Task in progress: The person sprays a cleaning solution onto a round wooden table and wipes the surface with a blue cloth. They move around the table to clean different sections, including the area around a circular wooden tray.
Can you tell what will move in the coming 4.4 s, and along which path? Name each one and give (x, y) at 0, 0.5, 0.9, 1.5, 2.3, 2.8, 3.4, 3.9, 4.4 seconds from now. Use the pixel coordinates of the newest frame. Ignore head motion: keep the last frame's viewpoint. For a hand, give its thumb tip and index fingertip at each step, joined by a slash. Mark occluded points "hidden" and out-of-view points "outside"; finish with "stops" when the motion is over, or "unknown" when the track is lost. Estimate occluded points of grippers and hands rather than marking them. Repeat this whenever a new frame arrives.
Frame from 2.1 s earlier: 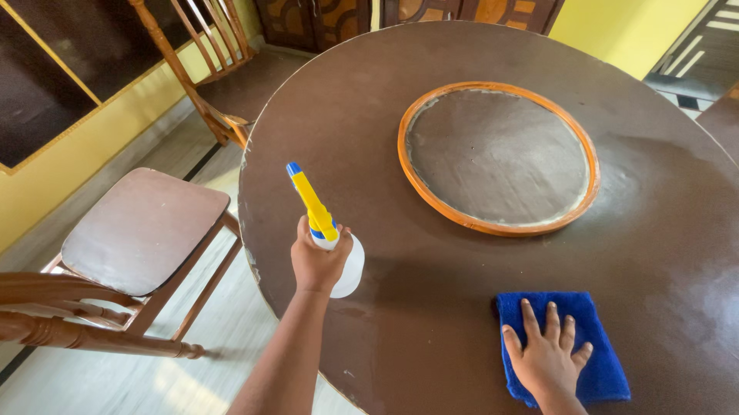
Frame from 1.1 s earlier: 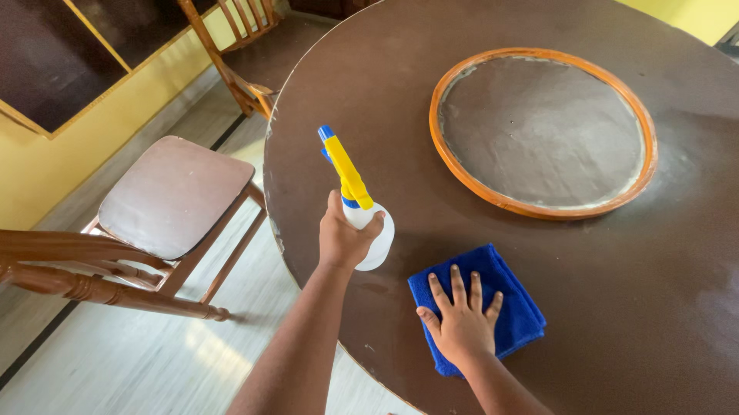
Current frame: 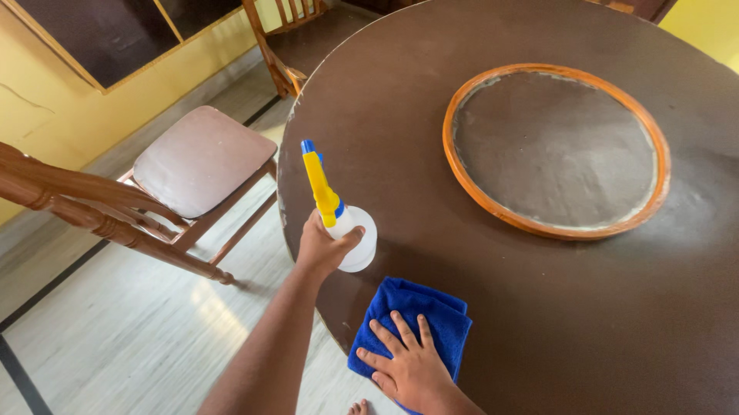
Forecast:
white spray bottle with yellow nozzle: (343, 224) (357, 254) (352, 256) (354, 254) (371, 211) (375, 165) (380, 155) stops
blue cloth: (412, 339) (495, 383) outside outside (591, 383) (522, 320) (513, 306) (519, 298) (510, 293)
left hand: (362, 231)/(342, 212) (375, 263)/(357, 239) (374, 267)/(358, 242) (375, 261)/(356, 242) (391, 220)/(373, 200) (391, 175)/(378, 152) (394, 166)/(385, 143) stops
right hand: (373, 377)/(361, 353) outside outside outside/(585, 390) (516, 368)/(511, 333) (466, 286)/(469, 255) (463, 302)/(470, 263) (472, 275)/(493, 246) (470, 254)/(504, 236)

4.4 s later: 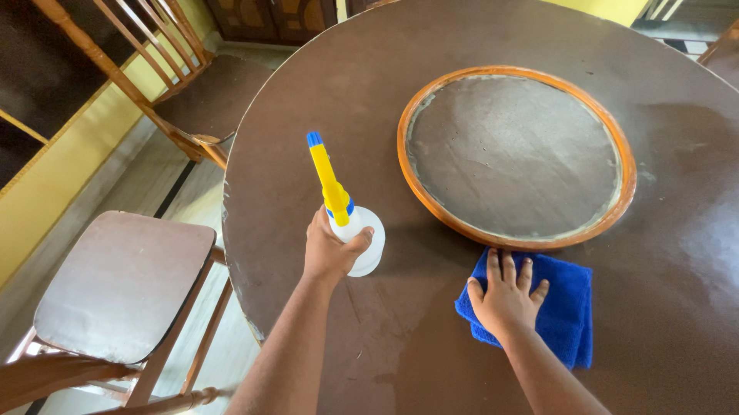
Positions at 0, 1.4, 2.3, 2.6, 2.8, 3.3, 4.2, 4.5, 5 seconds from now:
white spray bottle with yellow nozzle: (350, 225) (357, 222) (362, 221) (361, 221) (343, 224) (276, 243) stops
blue cloth: (529, 308) (473, 331) (453, 320) (475, 286) (483, 283) (481, 279) (423, 345) (425, 318) (446, 268)
left hand: (370, 231)/(345, 205) (377, 230)/(352, 207) (379, 232)/(354, 212) (377, 234)/(350, 207) (360, 239)/(334, 211) (299, 252)/(274, 227) stops
right hand: (472, 281)/(496, 249) (424, 359)/(412, 319) (404, 340)/(389, 308) (422, 281)/(424, 248) (434, 261)/(446, 232) (423, 256)/(436, 223) (374, 379)/(358, 349) (371, 332)/(361, 301) (399, 248)/(414, 220)

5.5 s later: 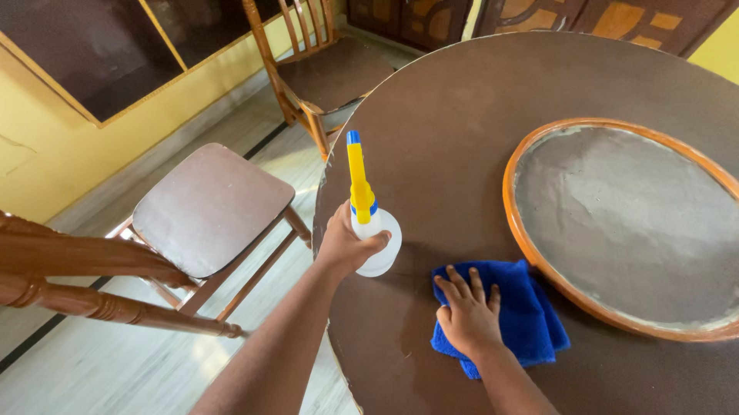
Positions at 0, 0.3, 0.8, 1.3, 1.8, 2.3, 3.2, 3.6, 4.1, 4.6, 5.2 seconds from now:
white spray bottle with yellow nozzle: (369, 225) (372, 242) (382, 299) (386, 329) (387, 332) (383, 300) (355, 222) (364, 222) stops
blue cloth: (500, 316) (466, 334) outside outside outside (498, 414) (483, 335) (468, 321) (426, 360) (455, 384) (468, 337)
left hand: (387, 237)/(368, 204) (392, 257)/(371, 223) (407, 312)/(377, 279) (412, 339)/(375, 306) (416, 341)/(378, 317) (406, 316)/(363, 281) (372, 236)/(348, 212) (380, 237)/(352, 214) stops
right hand: (445, 306)/(441, 275) (419, 355)/(397, 330) outside outside outside outside (422, 332)/(418, 310) (406, 324)/(401, 299) (373, 385)/(362, 363) outside/(389, 412) (408, 341)/(399, 318)

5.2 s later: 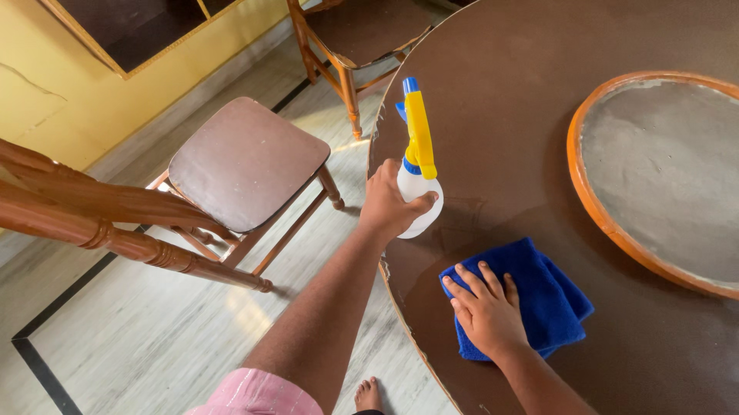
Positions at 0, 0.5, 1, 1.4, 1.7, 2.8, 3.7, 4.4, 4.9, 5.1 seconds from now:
blue cloth: (517, 300) (532, 369) (574, 389) (519, 352) (468, 315) (500, 298) (514, 304) (477, 320) (537, 323) (610, 352)
right hand: (453, 302)/(445, 279) outside/(468, 401) outside (462, 391)/(447, 370) (406, 328)/(395, 303) (439, 279)/(434, 253) (455, 270)/(458, 249) (414, 319)/(406, 296) (470, 298)/(478, 268) (544, 310)/(564, 285)

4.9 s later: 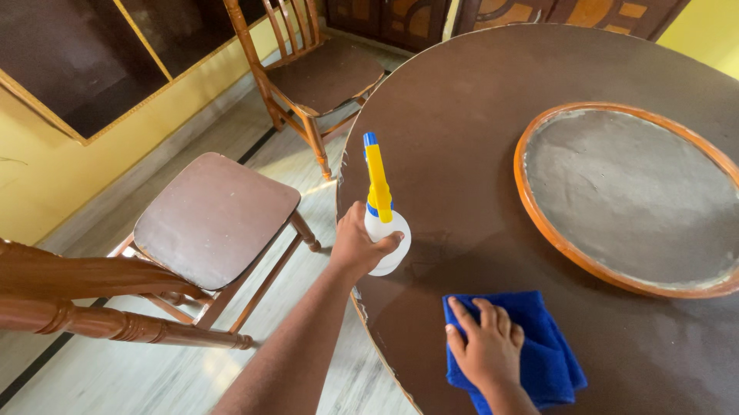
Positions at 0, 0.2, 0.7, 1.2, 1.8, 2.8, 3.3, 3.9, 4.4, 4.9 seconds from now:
white spray bottle with yellow nozzle: (382, 225) (384, 227) (394, 228) (448, 265) (566, 355) (670, 387) (671, 380) (690, 381) (710, 392) (715, 392)
blue cloth: (515, 347) (586, 366) outside (583, 414) outside outside (725, 400) (632, 392) (655, 378) (645, 377)
left hand: (400, 239)/(375, 218) (399, 239)/(374, 216) (402, 239)/(380, 215) (439, 278)/(425, 235) (520, 355)/(501, 300) (588, 373)/(548, 316) (589, 370)/(544, 312) (596, 361)/(559, 315) (607, 367)/(569, 318) (597, 369)/(528, 306)
right hand: (450, 330)/(453, 299) (521, 333)/(534, 305) (645, 397)/(696, 380) (513, 408)/(542, 369) outside/(562, 391) outside (670, 401)/(663, 357) (696, 373)/(716, 354) (715, 348)/(701, 331) (714, 389)/(724, 375)

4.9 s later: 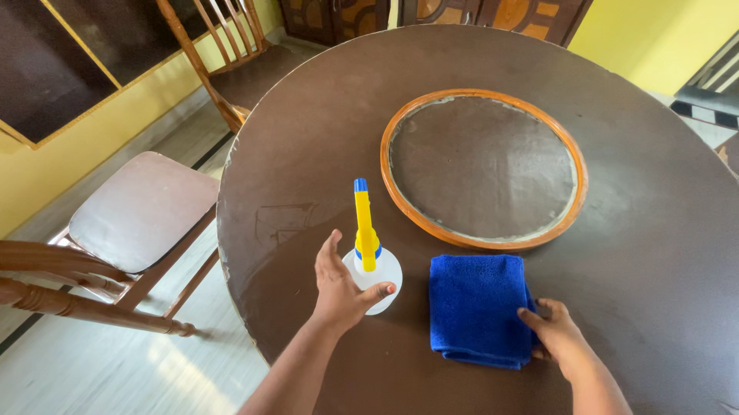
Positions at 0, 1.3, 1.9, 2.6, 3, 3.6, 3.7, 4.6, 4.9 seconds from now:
blue cloth: (480, 310) (509, 304) (528, 328) (577, 330) (600, 337) (533, 331) (514, 357) (525, 383) (518, 382)
left hand: (388, 284)/(335, 237) (517, 238)/(526, 243) (534, 267)/(531, 264) (464, 347)/(464, 325) (440, 339)/(444, 330) (438, 373)/(453, 363) (430, 409)/(434, 404) (479, 397)/(482, 351) (467, 400)/(461, 345)
right hand: (522, 311)/(543, 304) (540, 279)/(541, 258) (556, 288)/(569, 270) (689, 259)/(712, 257) outside (666, 366)/(660, 354) (631, 405)/(626, 393) (485, 369)/(480, 336) (480, 364)/(496, 323)

